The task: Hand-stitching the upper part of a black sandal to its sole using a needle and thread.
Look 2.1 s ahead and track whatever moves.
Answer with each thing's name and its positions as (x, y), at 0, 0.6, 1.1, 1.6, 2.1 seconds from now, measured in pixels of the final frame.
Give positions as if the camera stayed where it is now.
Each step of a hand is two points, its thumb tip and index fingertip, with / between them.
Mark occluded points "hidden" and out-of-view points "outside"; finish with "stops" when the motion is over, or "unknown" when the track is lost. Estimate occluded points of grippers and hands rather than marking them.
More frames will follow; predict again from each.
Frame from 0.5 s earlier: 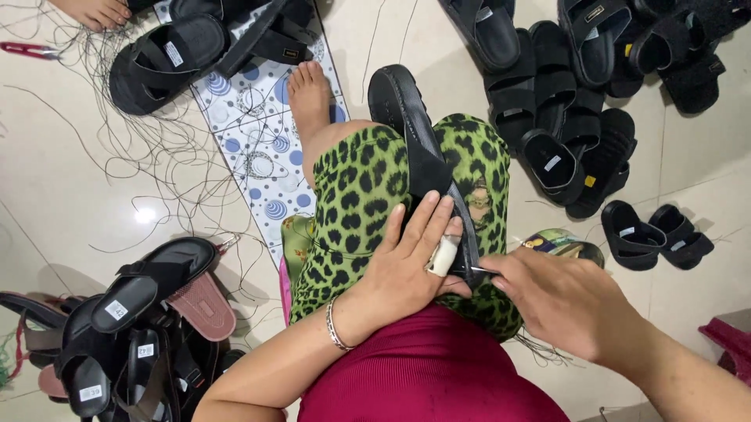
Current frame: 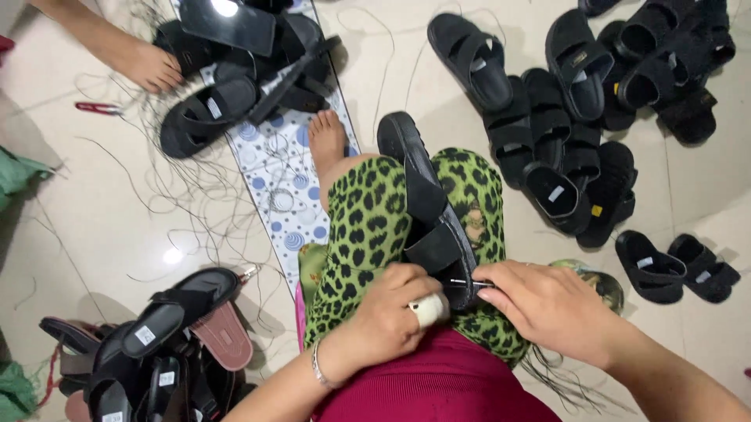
stitching needle (awl): (478, 282) (469, 279) (465, 271) stops
left hand: (439, 314)/(450, 297) (435, 296)/(446, 267) (435, 279)/(442, 256) (433, 294)/(433, 285) (440, 285)/(447, 255)
right hand: (486, 290)/(485, 274) (494, 292)/(478, 275) (480, 278)/(472, 260) stops

